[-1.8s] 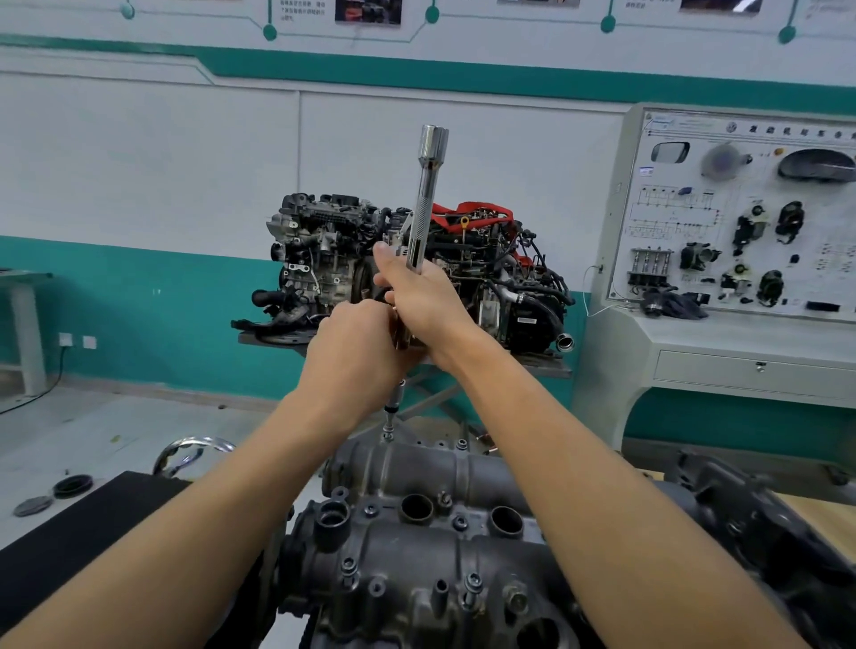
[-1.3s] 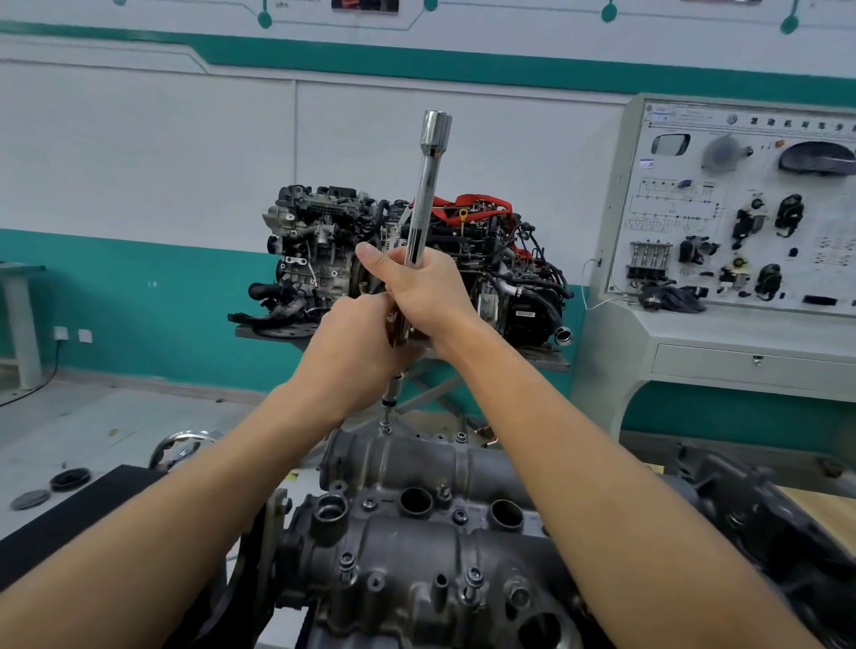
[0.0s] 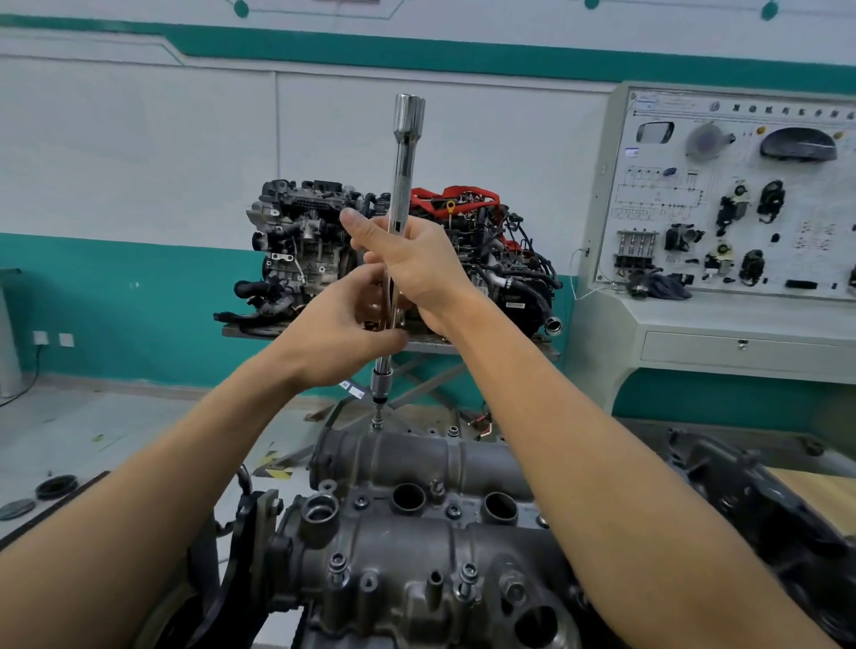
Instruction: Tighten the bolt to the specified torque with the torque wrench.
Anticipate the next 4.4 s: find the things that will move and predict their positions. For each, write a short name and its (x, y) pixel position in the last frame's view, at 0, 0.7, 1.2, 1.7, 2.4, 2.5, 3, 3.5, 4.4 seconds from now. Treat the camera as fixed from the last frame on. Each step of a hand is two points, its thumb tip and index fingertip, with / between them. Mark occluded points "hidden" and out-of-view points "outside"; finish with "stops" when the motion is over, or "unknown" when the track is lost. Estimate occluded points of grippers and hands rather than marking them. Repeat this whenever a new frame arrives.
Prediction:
chrome extension bar with bit socket: (396, 245) (402, 248) (371, 247) (380, 250) (382, 250) (382, 250) (414, 253) (422, 253) (385, 250)
left hand: (410, 338)/(410, 288) (403, 318)/(387, 277) (402, 321)/(385, 311) (394, 309)/(386, 314) (396, 323)/(401, 328) (401, 323)/(393, 330) (401, 326)/(409, 337) (404, 338)/(406, 348) (387, 330)/(376, 355)
right hand: (345, 214)/(362, 246) (351, 218)/(361, 242) (360, 225)/(350, 240) (357, 226)/(372, 234) (393, 246)/(370, 245) (383, 248)/(378, 243) (407, 236)/(383, 239) (407, 227)/(381, 237) (392, 248)/(375, 253)

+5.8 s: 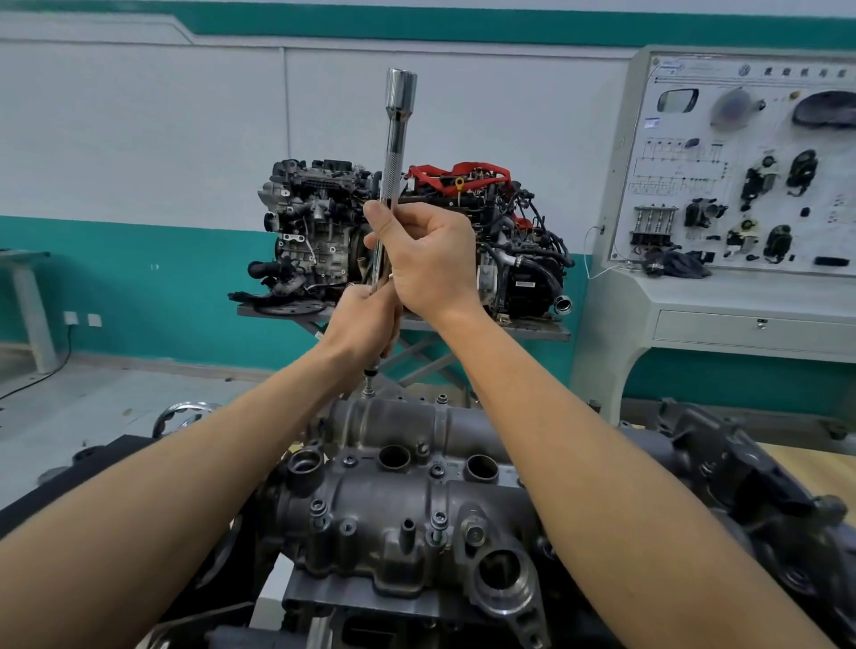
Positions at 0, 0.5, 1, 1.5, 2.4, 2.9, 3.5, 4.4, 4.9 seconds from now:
chrome extension bar with bit socket: (387, 218) (379, 217) (405, 222) (393, 180) (294, 220) (290, 229) (274, 225) (318, 260) (315, 255)
left hand: (401, 291)/(390, 327) (397, 303)/(389, 330) (389, 358)/(391, 351) (389, 335)/(392, 325) (364, 453)/(356, 446) (337, 448)/(333, 444) (326, 439)/(325, 440) (341, 433)/(338, 426) (339, 430)/(349, 411)
right hand: (375, 207)/(370, 230) (372, 210)/(368, 224) (392, 174)/(400, 244) (369, 131)/(379, 201) (211, 149)/(288, 260) (212, 136)/(273, 262) (204, 136)/(244, 257) (321, 147)/(279, 254) (321, 293)/(265, 308)

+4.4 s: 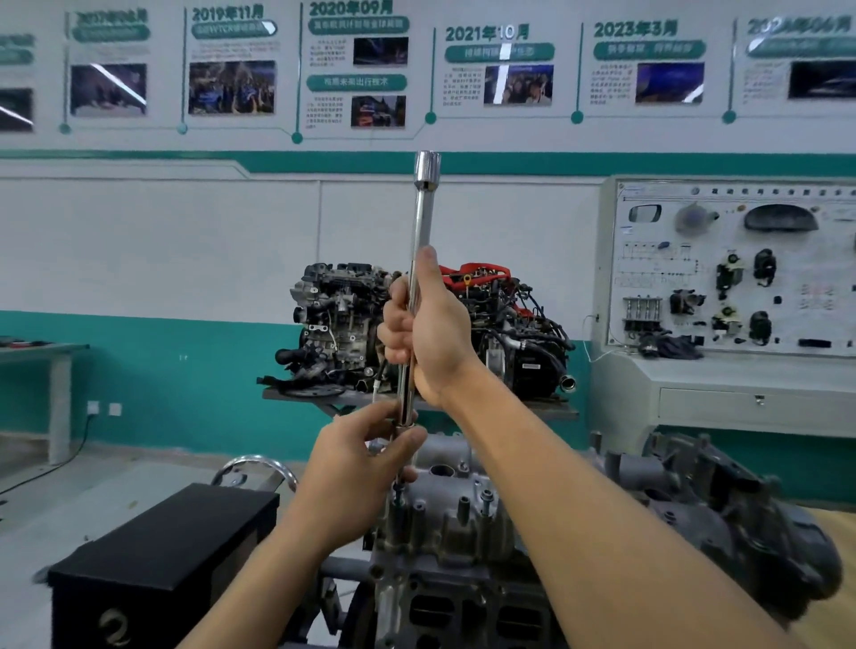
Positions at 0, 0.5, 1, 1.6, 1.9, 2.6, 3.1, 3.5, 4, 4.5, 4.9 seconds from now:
chrome extension bar with bit socket: (415, 308) (408, 308) (379, 309) (400, 318) (407, 320) (421, 321) (415, 308) (401, 311) (412, 312) (410, 313) (421, 303)
left hand: (419, 426)/(416, 422) (415, 426)/(420, 416) (419, 432)/(419, 435) (406, 423)/(415, 430) (414, 423)/(421, 422) (399, 412)/(415, 436) (416, 406)/(415, 426) (405, 401)/(421, 421) (401, 406)/(424, 428) (406, 413)/(420, 428) (414, 422)/(411, 427)
right hand: (424, 248)/(399, 302) (411, 330)/(379, 338) (390, 342)/(372, 359) (400, 332)/(381, 346) (409, 332)/(388, 343) (427, 320)/(390, 332) (400, 331)/(392, 330) (400, 337)/(390, 340) (418, 322)/(388, 344) (416, 324)/(388, 337) (397, 346)/(408, 342)

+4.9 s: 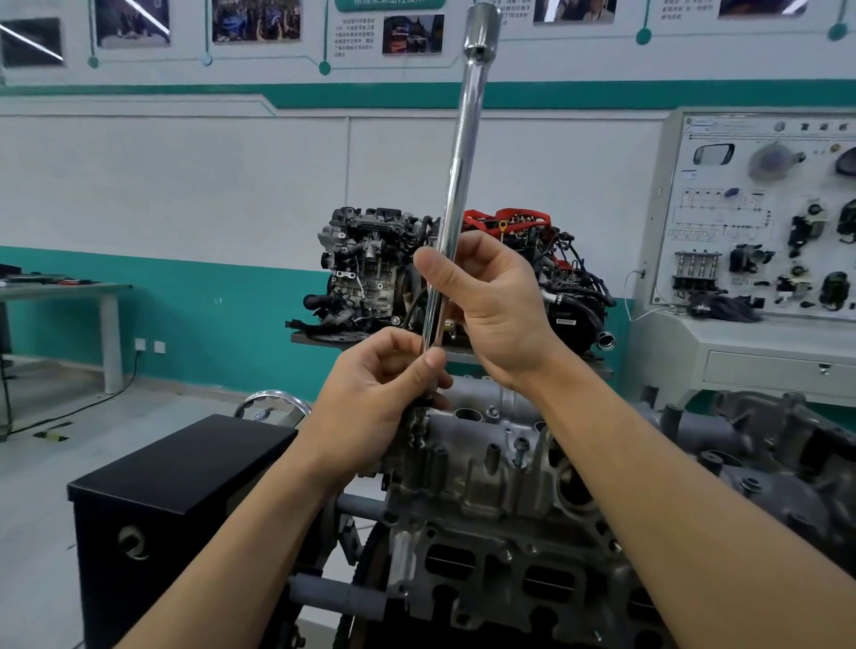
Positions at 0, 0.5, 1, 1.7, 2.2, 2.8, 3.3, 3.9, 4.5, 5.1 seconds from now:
left hand: (439, 355)/(435, 363) (438, 339)/(451, 362) (418, 345)/(449, 356) (421, 345)/(450, 361) (426, 359)/(449, 366) (425, 357)/(444, 367) (442, 361)/(432, 349) (426, 353)/(445, 364) (377, 411)/(385, 388) (387, 403)/(382, 390)
right hand: (421, 264)/(434, 260) (434, 243)/(436, 269) (439, 248)/(407, 261) (434, 251)/(410, 268) (447, 239)/(405, 257) (452, 230)/(406, 254) (430, 250)/(440, 269) (451, 241)/(409, 269) (439, 248)/(417, 273) (439, 248)/(417, 273)

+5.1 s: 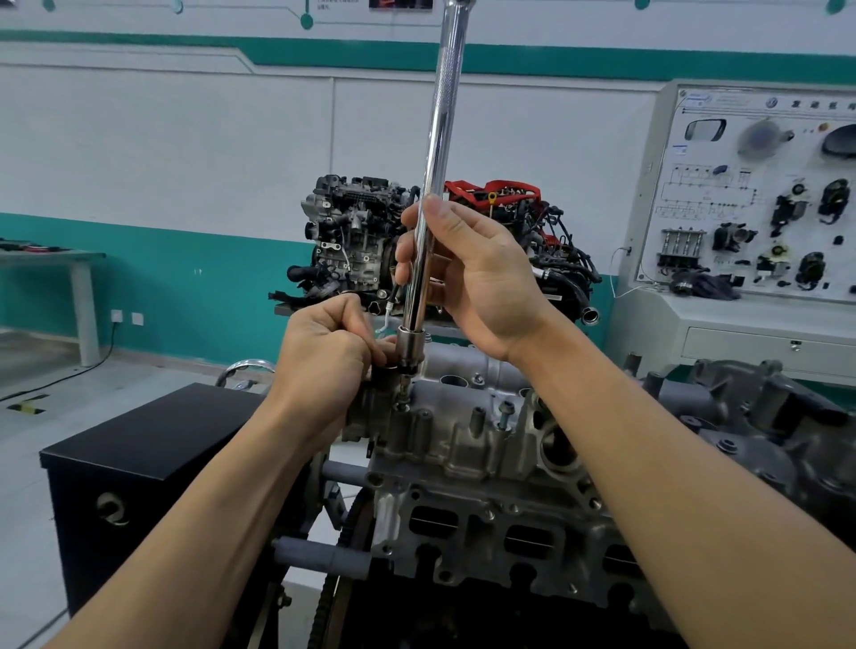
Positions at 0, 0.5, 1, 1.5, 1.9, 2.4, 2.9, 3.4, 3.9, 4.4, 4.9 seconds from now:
left hand: (371, 368)/(366, 352) (470, 266)/(459, 291) (410, 221)/(469, 298) (428, 244)/(439, 274) (412, 233)/(443, 278) (421, 245)/(449, 287) (421, 249)/(455, 287) (429, 252)/(455, 288) (427, 247)/(449, 285) (419, 239)/(446, 279) (415, 240)/(443, 282)
right hand: (426, 205)/(402, 231) (409, 217)/(434, 239) (433, 135)/(385, 168) (417, 149)/(431, 175) (447, 137)/(402, 174) (465, 128)/(405, 160) (454, 131)/(416, 159) (432, 138)/(430, 168) (429, 143)/(428, 175) (421, 151)/(421, 174) (425, 144)/(419, 169)

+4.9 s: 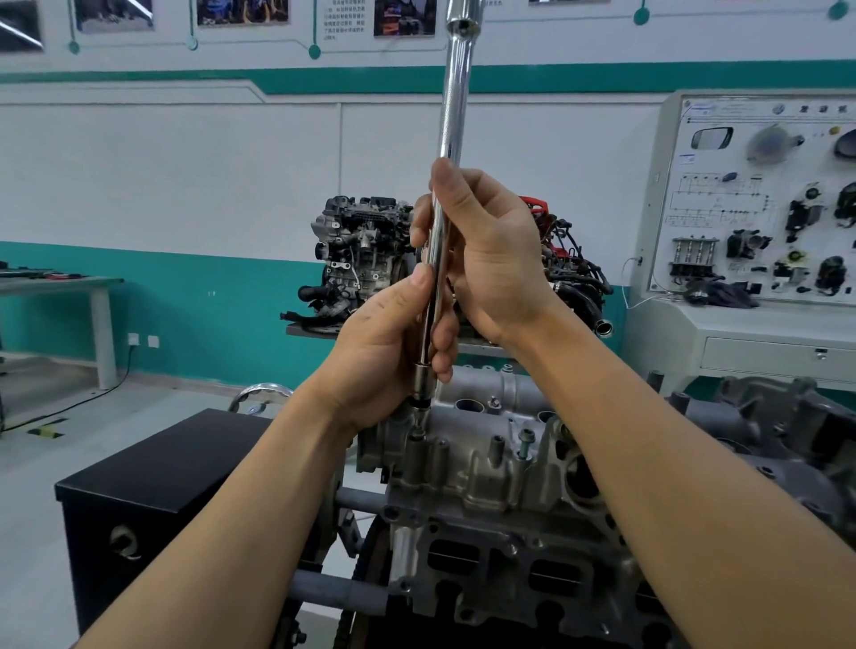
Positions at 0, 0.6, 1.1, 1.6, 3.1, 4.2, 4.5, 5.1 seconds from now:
chrome extension bar with bit socket: (445, 198) (459, 202) (426, 196) (452, 210) (454, 203) stops
left hand: (427, 266)/(456, 307) (436, 270)/(466, 304) (411, 253)/(465, 304) (430, 273)/(478, 303) (481, 329)/(426, 342) (471, 356)/(422, 346) (473, 346)/(431, 352) (441, 398)/(449, 373)
right hand: (434, 171)/(429, 196) (431, 177)/(449, 199) (435, 172)/(417, 210) (468, 160)/(415, 191) (440, 169)/(458, 220) (441, 191)/(457, 276) (446, 193)/(456, 271) (454, 187)/(435, 237)

